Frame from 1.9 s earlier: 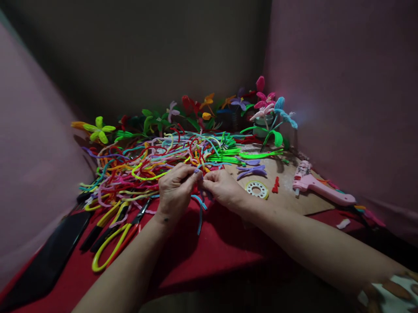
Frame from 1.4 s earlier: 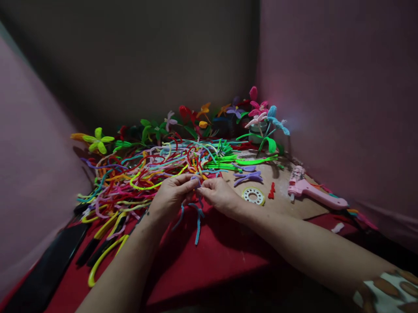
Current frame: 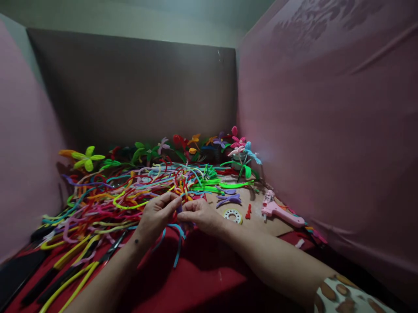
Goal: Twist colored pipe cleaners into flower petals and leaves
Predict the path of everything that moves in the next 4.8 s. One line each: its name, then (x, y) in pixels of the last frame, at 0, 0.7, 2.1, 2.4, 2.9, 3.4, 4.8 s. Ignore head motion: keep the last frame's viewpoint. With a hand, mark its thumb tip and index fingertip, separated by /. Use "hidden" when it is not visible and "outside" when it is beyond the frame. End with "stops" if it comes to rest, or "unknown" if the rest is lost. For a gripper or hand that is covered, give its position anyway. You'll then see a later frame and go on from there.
purple pipe cleaner petal: (179, 208) (177, 211) (180, 207) (180, 209) (189, 195) (189, 197) (193, 191)
left hand: (182, 200)/(179, 208) (183, 202)/(177, 210) (179, 196)/(183, 202) (184, 204)/(182, 210) (186, 202)/(187, 208) (180, 210)/(181, 217) (184, 196)/(184, 208)
right hand: (176, 217)/(186, 223) (176, 219)/(185, 225) (178, 217)/(186, 223) (177, 218)/(186, 224) (186, 199)/(186, 206) (188, 202)/(189, 210) (188, 196)/(188, 203)

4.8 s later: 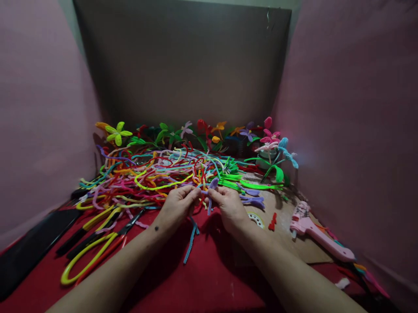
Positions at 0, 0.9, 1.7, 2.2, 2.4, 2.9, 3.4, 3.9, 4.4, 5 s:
purple pipe cleaner petal: (213, 185) (199, 197) (201, 197) (202, 197) (201, 197) (208, 190) (210, 189) (210, 192) (210, 196) (212, 197)
left hand: (204, 189)/(201, 202) (204, 200)/(201, 207) (193, 184)/(195, 187) (201, 194)/(202, 195) (200, 192)/(200, 193) (196, 190)/(197, 187) (204, 194)/(205, 198) (207, 201)/(204, 203) (205, 203)/(202, 201) (205, 196)/(203, 201)
right hand: (207, 190)/(206, 196) (200, 207)/(205, 214) (202, 208)/(203, 214) (201, 209)/(204, 214) (201, 208)/(203, 214) (206, 198)/(205, 204) (207, 199)/(210, 202) (208, 199)/(209, 201) (207, 201)/(207, 204) (205, 201)/(207, 206)

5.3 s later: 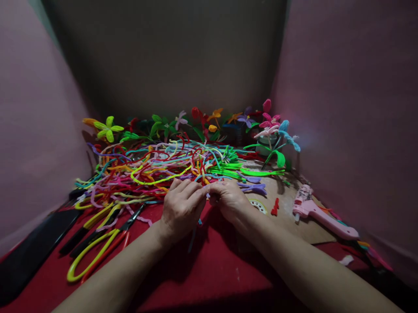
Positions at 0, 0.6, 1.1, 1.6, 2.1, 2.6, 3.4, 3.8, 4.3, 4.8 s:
purple pipe cleaner petal: (209, 195) (212, 183) (212, 187) (209, 184) (210, 190) (211, 184) (211, 185) (211, 186) (213, 188) (207, 191)
left hand: (204, 196)/(210, 194) (201, 186)/(202, 188) (202, 190)/(201, 196) (204, 190)/(204, 189) (201, 197)/(201, 200) (198, 184)/(203, 192) (201, 197)/(201, 203) (201, 190)/(204, 199) (195, 202)/(196, 204) (183, 201)/(187, 206)
right hand: (208, 191)/(212, 195) (205, 184)/(204, 186) (207, 186)/(204, 191) (206, 186)/(208, 191) (206, 193)/(204, 198) (205, 189)/(205, 192) (208, 193)/(215, 198) (205, 192)/(206, 196) (209, 195)/(209, 198) (211, 188)/(216, 192)

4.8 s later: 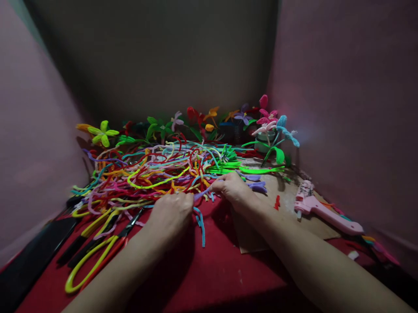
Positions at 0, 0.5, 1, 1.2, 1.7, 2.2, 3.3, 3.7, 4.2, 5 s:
purple pipe cleaner petal: (205, 192) (205, 182) (205, 181) (208, 178) (202, 183) (195, 182) (206, 188) (194, 171) (246, 170) (252, 178)
left hand: (181, 204)/(185, 208) (203, 195)/(203, 205) (208, 193)/(203, 204) (211, 197)/(205, 205) (201, 187)/(201, 188) (202, 188)/(199, 196) (209, 198)/(200, 211) (198, 189)/(194, 195) (244, 173)/(233, 180) (196, 158)/(193, 159)
right hand: (210, 189)/(214, 193) (202, 189)/(201, 186) (201, 184)/(203, 196) (203, 182)/(202, 190) (198, 192)/(203, 201) (196, 202)/(203, 209) (207, 181)/(205, 184) (213, 173)/(207, 181) (196, 210)/(210, 220) (194, 211)/(210, 221)

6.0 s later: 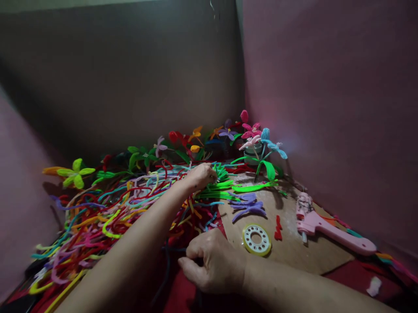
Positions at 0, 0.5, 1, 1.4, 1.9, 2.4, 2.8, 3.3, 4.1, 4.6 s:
long purple pipe cleaner: hidden hidden (210, 165) (262, 74) (168, 183) (167, 197) (187, 204) (181, 219) (168, 219) (163, 220)
left hand: (213, 180)/(216, 179) (212, 171)/(213, 170) (210, 175)/(210, 181) (204, 170)/(207, 165) (162, 185)/(164, 186) (150, 197)/(150, 193) (172, 207)/(177, 205) (182, 210)/(189, 208) (165, 205)/(173, 207) (153, 204)/(159, 207)
right hand: (184, 266)/(203, 271) (221, 178)/(221, 180) (217, 161)/(216, 167) (376, 85)/(367, 94) (226, 180)/(227, 185) (208, 196)/(207, 193) (192, 197)/(191, 198) (188, 222)/(189, 235) (176, 239)/(181, 252) (183, 231)/(178, 245)

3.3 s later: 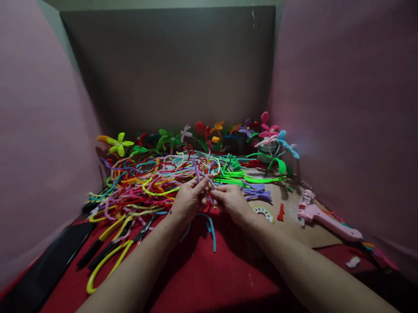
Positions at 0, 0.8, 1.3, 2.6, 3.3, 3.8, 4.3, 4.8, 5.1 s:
long purple pipe cleaner: (206, 187) (198, 183) (195, 183) (196, 177) (196, 175) (196, 175) (198, 181) (204, 183) (204, 184)
left hand: (209, 179)/(213, 181) (199, 173)/(203, 176) (191, 170)/(193, 174) (210, 183)/(207, 191) (209, 186)/(206, 192) (211, 187)/(206, 193) (207, 183)/(202, 187) (211, 187)/(208, 191) (212, 187)/(209, 194)
right hand: (211, 191)/(210, 201) (204, 199)/(204, 210) (209, 194)/(204, 203) (211, 194)/(211, 193) (209, 197)/(208, 201) (209, 194)/(207, 201) (207, 199)/(210, 205) stops

